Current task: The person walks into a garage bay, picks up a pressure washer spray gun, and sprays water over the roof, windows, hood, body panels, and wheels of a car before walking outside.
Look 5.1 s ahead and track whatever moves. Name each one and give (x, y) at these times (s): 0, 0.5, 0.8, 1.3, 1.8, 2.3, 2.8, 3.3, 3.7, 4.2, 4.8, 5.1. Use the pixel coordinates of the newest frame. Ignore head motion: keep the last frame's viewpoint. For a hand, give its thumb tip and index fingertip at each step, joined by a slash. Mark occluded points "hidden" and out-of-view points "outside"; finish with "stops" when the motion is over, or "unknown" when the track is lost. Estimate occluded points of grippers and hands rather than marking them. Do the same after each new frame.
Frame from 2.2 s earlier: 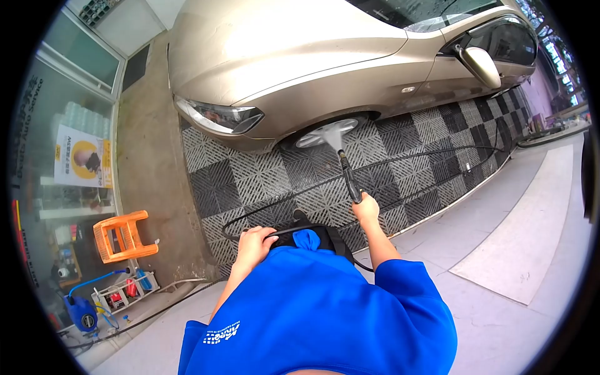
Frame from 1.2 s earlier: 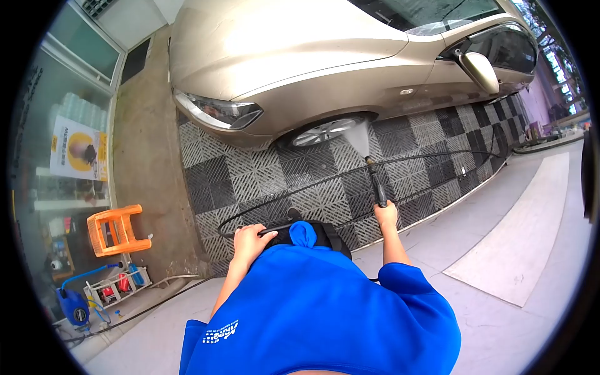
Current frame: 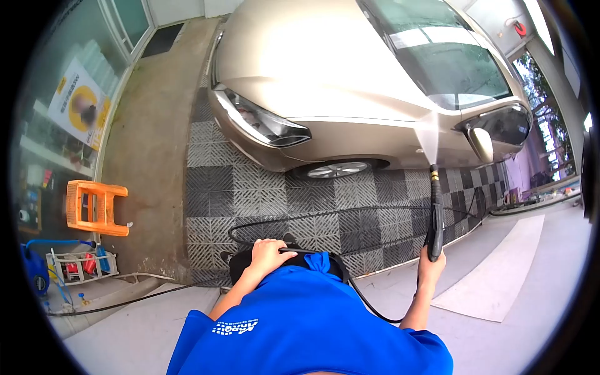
black pressure washer spray gun: (435, 220) (320, 186) (277, 176) (226, 99) (183, 53) (165, 36) (166, 16) outside outside outside outside outside
black pressure washer hose: (302, 250) (216, 250) (180, 236) (126, 165) (91, 121) (86, 49) (116, 17) (144, 6) outside outside outside outside
left hand: (295, 253)/(283, 248) (208, 254)/(203, 248) (172, 236)/(167, 229) (117, 164)/(116, 164) (67, 124)/(71, 128) (68, 41)/(71, 43) (117, 10)/(117, 13) outside/(141, 2) outside outside outside outside
right hand: (424, 244)/(427, 246) (316, 224)/(322, 227) (278, 209)/(289, 208) (220, 124)/(221, 129) (178, 65)/(176, 69) (161, 43)/(159, 47) (160, 23)/(158, 25) outside outside outside outside outside

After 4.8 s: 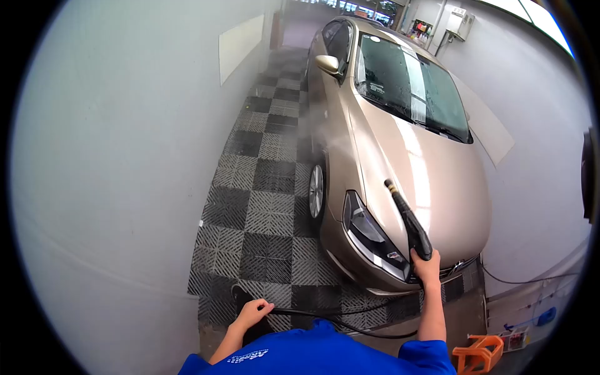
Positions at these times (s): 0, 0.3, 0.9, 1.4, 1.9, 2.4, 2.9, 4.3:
black pressure washer spray gun: (413, 228) (373, 183) (354, 38) (329, 22) (316, 24) (323, 58) (303, 81) (296, 85)
black pressure washer hose: (314, 316) (270, 267) (287, 145) (298, 116) (293, 107) (276, 127) (258, 139) (251, 132)
left hand: (271, 303)/(266, 305) (228, 243)/(224, 251) (241, 143)/(240, 147) (257, 116)/(256, 120) (256, 106)/(253, 110) (253, 117)/(253, 120) (248, 125)/(250, 127) (228, 126)/(227, 130)
right hand: (410, 248)/(414, 250) (371, 199)/(376, 207) (355, 47)/(358, 50) (330, 26)/(333, 29) (315, 28)/(319, 30) (318, 61)/(323, 62) (292, 84)/(294, 85) (295, 86)/(298, 88)

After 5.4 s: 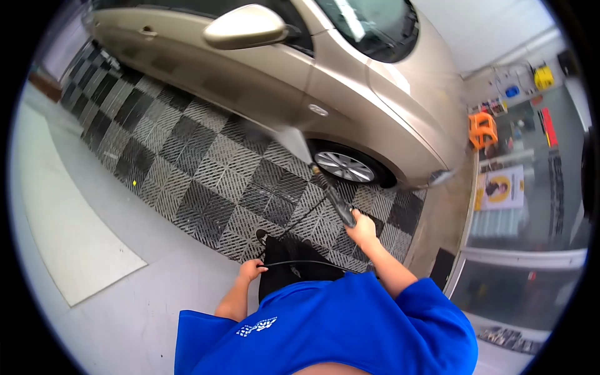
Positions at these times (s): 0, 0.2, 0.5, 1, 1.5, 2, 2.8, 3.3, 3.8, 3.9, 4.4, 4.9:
black pressure washer spray gun: (337, 201) (381, 228) (420, 251) (398, 254) (402, 236) (377, 234) (363, 242) (393, 259) (461, 269) (457, 267) (466, 244) (495, 197)
black pressure washer hose: (305, 262) (309, 265) (329, 264) (330, 274) (322, 268) (309, 266) (311, 267) (344, 272) (420, 278) (427, 278) (457, 256) (482, 219)
left hand: (267, 267)/(262, 263) (281, 265)/(274, 261) (310, 265)/(302, 259) (311, 277)/(302, 270) (305, 272)/(297, 266) (295, 269)/(287, 265) (294, 266)/(286, 262) (332, 270)/(316, 266) (411, 272)/(398, 272) (421, 272)/(409, 272) (455, 249)/(447, 247) (480, 219)/(473, 219)
right hand: (348, 221)/(352, 214) (384, 254)/(391, 249) (411, 270)/(414, 271) (401, 276)/(406, 269) (399, 249)/(399, 249) (376, 255)/(380, 250) (362, 261)/(366, 257) (391, 274)/(393, 273) (455, 283)/(457, 282) (453, 282)/(453, 281) (466, 256)/(465, 256) (497, 207)/(496, 207)

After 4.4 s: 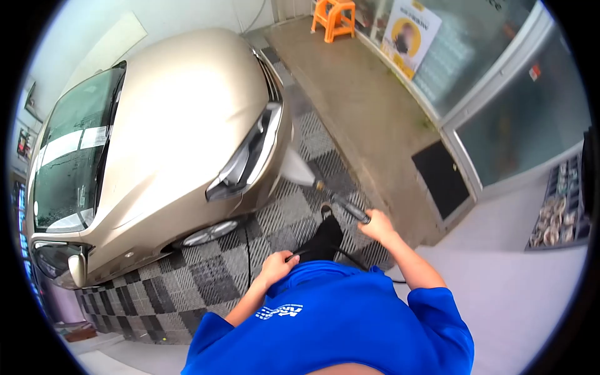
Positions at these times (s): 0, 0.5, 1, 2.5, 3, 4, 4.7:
black pressure washer spray gun: (347, 205) (343, 82) (328, 18) (321, 21) (319, 20) outside outside
black pressure washer hose: (328, 248) (342, 141) (345, 133) (384, 87) (386, 54) outside outside
left hand: (298, 255)/(293, 257) (323, 157)/(318, 166) (387, 196)/(391, 198) (443, 78)/(437, 78) (430, 43)/(425, 46) outside outside
right hand: (361, 222)/(365, 218) (360, 88)/(362, 89) (327, 23)/(332, 25) (322, 22)/(327, 22) (318, 19)/(322, 18) outside outside

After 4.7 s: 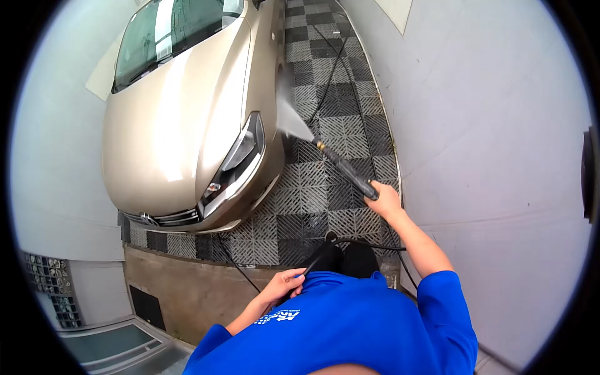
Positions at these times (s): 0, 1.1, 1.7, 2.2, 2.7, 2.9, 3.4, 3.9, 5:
black pressure washer spray gun: (350, 172) (379, 19) outside outside outside outside outside outside outside
black pressure washer hose: (337, 241) (381, 86) (357, 27) outside outside outside outside outside outside
left hand: (303, 275)/(309, 269) (365, 109)/(362, 111) (340, 40)/(340, 43) outside outside outside outside outside outside
right hand: (367, 194)/(370, 188) (396, 33)/(398, 31) outside outside outside outside outside outside outside

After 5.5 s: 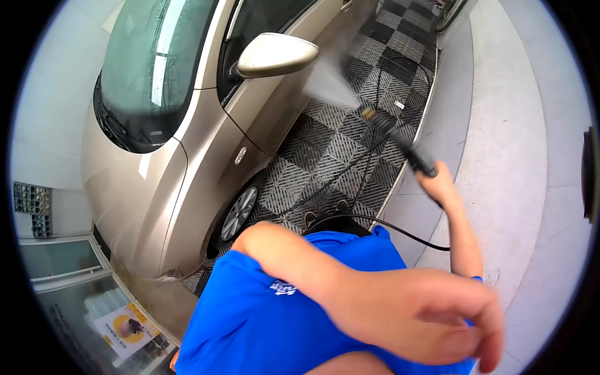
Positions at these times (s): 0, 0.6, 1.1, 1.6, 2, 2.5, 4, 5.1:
black pressure washer spray gun: (403, 142) (383, 131) (380, 89) (454, 2) outside outside (420, 9) outside
black pressure washer hose: (398, 230) (396, 218) (406, 170) (437, 95) (447, 94) (442, 71) (438, 9) outside
left hand: (454, 372)/(489, 343) (166, 363)/outside (403, 143)/(399, 126) (417, 152)/(412, 143) (439, 107)/(435, 92) (383, 63)/(375, 70) (436, 9)/(436, 14) outside
right hand: (419, 172)/(421, 170) (390, 148)/(392, 149) (381, 99)/(385, 104) (449, 8)/(453, 11) outside outside (431, 10)/(428, 12) outside

